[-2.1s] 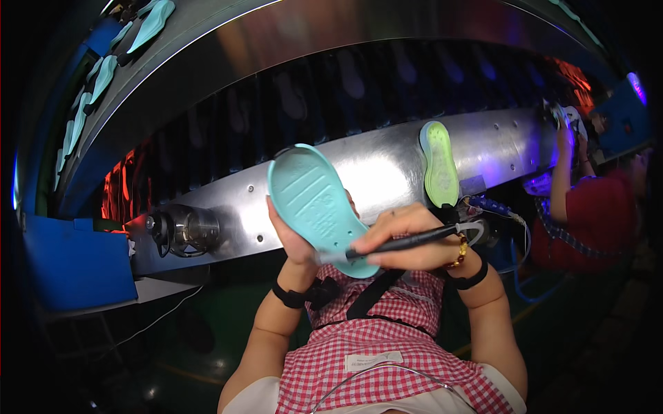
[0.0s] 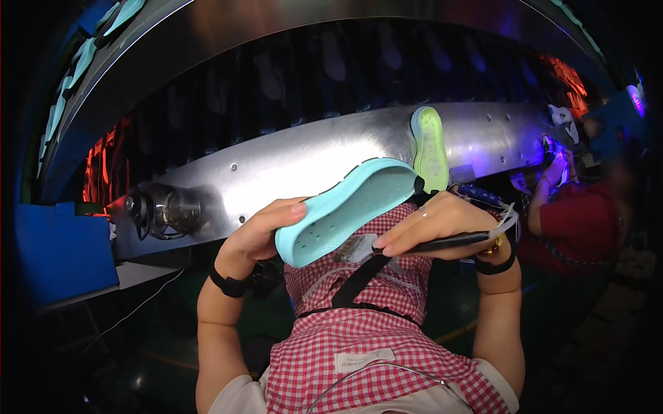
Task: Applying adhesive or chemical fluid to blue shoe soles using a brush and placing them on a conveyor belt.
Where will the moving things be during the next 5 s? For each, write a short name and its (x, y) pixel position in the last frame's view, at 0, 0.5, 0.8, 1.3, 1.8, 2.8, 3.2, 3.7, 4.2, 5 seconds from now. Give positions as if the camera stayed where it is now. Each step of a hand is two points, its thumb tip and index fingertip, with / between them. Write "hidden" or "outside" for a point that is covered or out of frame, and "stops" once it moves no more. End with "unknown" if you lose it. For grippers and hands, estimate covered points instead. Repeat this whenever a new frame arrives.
black-handled glue brush: (414, 246) (390, 226) (379, 202) (376, 222) (408, 198) (398, 220) (395, 229) (413, 212) (428, 197) (430, 274)
light blue shoe sole: (347, 210) (309, 195) (315, 197) (296, 200) (262, 185) (291, 138) (290, 137) (359, 194) (335, 196) (316, 166)
left hand: (300, 205)/(331, 206) (253, 176)/(323, 157) (270, 178)/(334, 162) (249, 175)/(313, 140) (198, 188)/(266, 126) (239, 174)/(301, 130) (240, 155)/(302, 123) (338, 165)/(359, 170) (332, 172)/(345, 174) (258, 180)/(306, 158)
right hand: (408, 255)/(390, 246) (385, 239)/(377, 220) (361, 210)/(356, 192) (361, 237)/(351, 217) (399, 212)/(391, 189) (390, 240)/(376, 220) (383, 247)/(369, 231) (408, 226)/(393, 220) (424, 211)/(407, 197) (430, 291)/(408, 270)

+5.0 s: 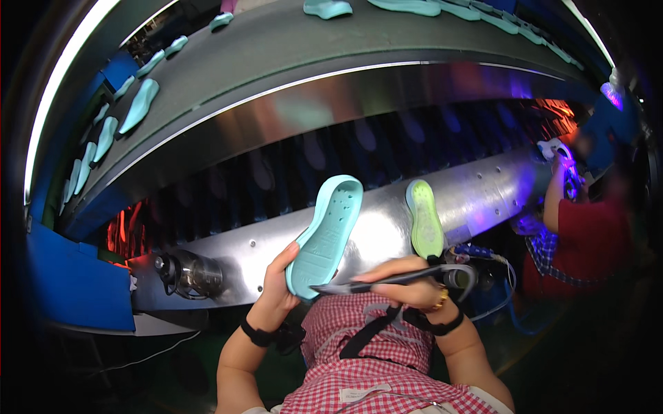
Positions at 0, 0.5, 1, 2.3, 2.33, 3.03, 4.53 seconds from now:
black-handled glue brush: (378, 283) (423, 263) (467, 190) (466, 191) (455, 199) (346, 246) (388, 258)
light blue shoe sole: (325, 236) (196, 65) hidden (183, 73) stops
light blue shoe sole: (327, 8) (327, 8) outside (354, 228) (358, 231) (335, 252) (296, 235)
left hand: (293, 238)/(316, 229) (145, 77)/(183, 63) outside (339, 202)/(381, 199) (342, 208)/(379, 206) (298, 236)/(329, 224) (258, 231)/(307, 198)
right hand: (380, 292)/(366, 280) (432, 265)/(420, 257) (470, 189)/(463, 185) (466, 198)/(465, 184) (454, 205)/(453, 191) (340, 248)/(336, 236) (379, 267)/(371, 257)

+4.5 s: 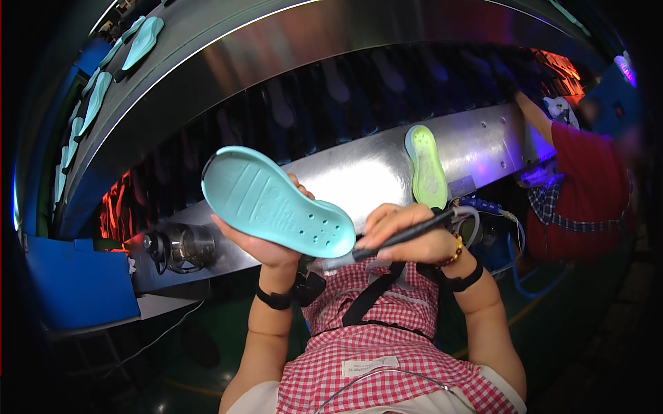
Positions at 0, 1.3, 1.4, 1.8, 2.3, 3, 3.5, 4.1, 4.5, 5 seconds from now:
black-handled glue brush: (388, 242) (385, 237) (382, 223) (380, 240) (355, 224) (367, 242) (349, 228) (357, 241) (364, 221) (383, 248)
light blue shoe sole: (276, 205) (338, 223) (335, 225) (315, 227) (307, 218) (277, 207) (291, 180) (297, 168) (299, 156) (350, 200)
left hand: (211, 219)/(268, 165) (319, 214)/(336, 218) (308, 216)/(328, 217) (263, 216)/(294, 219) (257, 204)/(311, 188) (221, 208)/(274, 170) (248, 209)/(285, 175) (253, 199)/(297, 171) (253, 189)/(288, 163) (316, 192)/(341, 193)
right hand: (377, 254)/(365, 242) (380, 250)/(365, 244) (380, 244)/(366, 237) (378, 253)/(368, 241) (344, 233)/(338, 221) (359, 252)/(348, 237) (357, 231)/(347, 222) (352, 248)/(341, 236) (356, 240)/(345, 227) (379, 258)/(363, 253)

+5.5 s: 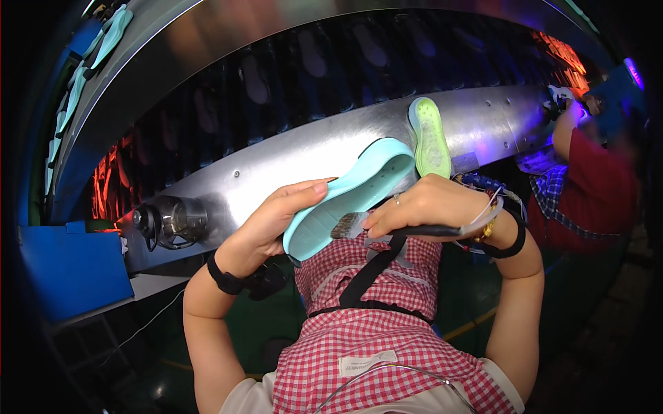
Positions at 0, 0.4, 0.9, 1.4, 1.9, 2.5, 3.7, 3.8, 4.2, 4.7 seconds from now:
black-handled glue brush: (399, 229) (416, 215) (382, 180) (375, 160) (378, 157) (402, 160) (373, 169) (375, 170) (385, 199) (440, 135)
light blue shoe sole: (347, 199) (335, 194) (360, 173) (355, 167) (354, 164) (348, 172) (343, 165) (343, 166) (332, 154) (354, 152)
left hand: (327, 185)/(345, 184) (311, 184)/(328, 179) (335, 171)/(351, 167) (337, 163)/(352, 162) (334, 163)/(348, 160) (320, 170)/(337, 162) (324, 166)/(347, 161) (323, 165)/(347, 161) (301, 162)/(332, 154) (312, 165)/(356, 151)
right hand: (406, 234)/(386, 232) (413, 224)/(396, 214) (366, 191)/(362, 191) (357, 171)/(356, 175) (361, 163)/(361, 167) (392, 155)/(386, 159) (370, 180)/(365, 149) (373, 185)/(367, 153) (392, 211)/(373, 189) (450, 134)/(424, 120)

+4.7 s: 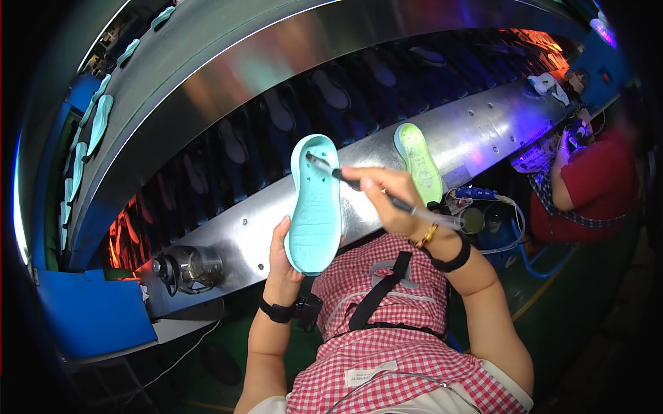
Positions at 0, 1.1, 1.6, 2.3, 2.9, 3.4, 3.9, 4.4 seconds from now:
black-handled glue brush: (360, 185) (467, 148) (492, 102) (488, 94) (438, 188) (323, 231) (313, 248) (346, 283)
light blue shoe sole: (314, 204) (123, 89) stops
light blue shoe sole: hidden outside outside outside (317, 230) (324, 246) (303, 253) (277, 242)
left hand: (284, 217)/(317, 202) (105, 44)/(118, 58) outside outside (296, 230)/(333, 216) (270, 243)/(309, 221) (246, 252)/(285, 230) (224, 256)/(262, 219)
right hand: (365, 184)/(350, 176) (477, 149)/(466, 139) (499, 104)/(492, 96) (492, 95)/(486, 90) (444, 187)/(437, 179) (310, 238)/(307, 226) (305, 260)/(296, 244) (335, 296)/(320, 282)

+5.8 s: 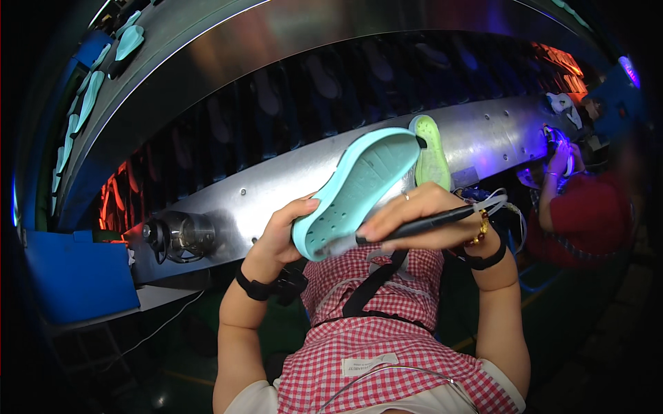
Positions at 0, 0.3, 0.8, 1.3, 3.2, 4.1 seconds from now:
black-handled glue brush: (396, 231) (402, 224) (407, 250) (365, 249) (365, 257) (395, 223)
light blue shoe sole: (354, 190) (350, 210) (323, 209) (308, 209) (285, 160) (340, 208)
left hand: (314, 199)/(344, 191) (314, 204)/(340, 201) (255, 199)/(293, 202) (256, 195)/(306, 174) (239, 198)/(287, 165) (319, 201)/(335, 198)
right hand: (389, 250)/(373, 237) (395, 243)/(381, 232) (401, 264)/(392, 251) (356, 255)/(349, 241) (359, 271)/(346, 258) (393, 227)/(377, 225)

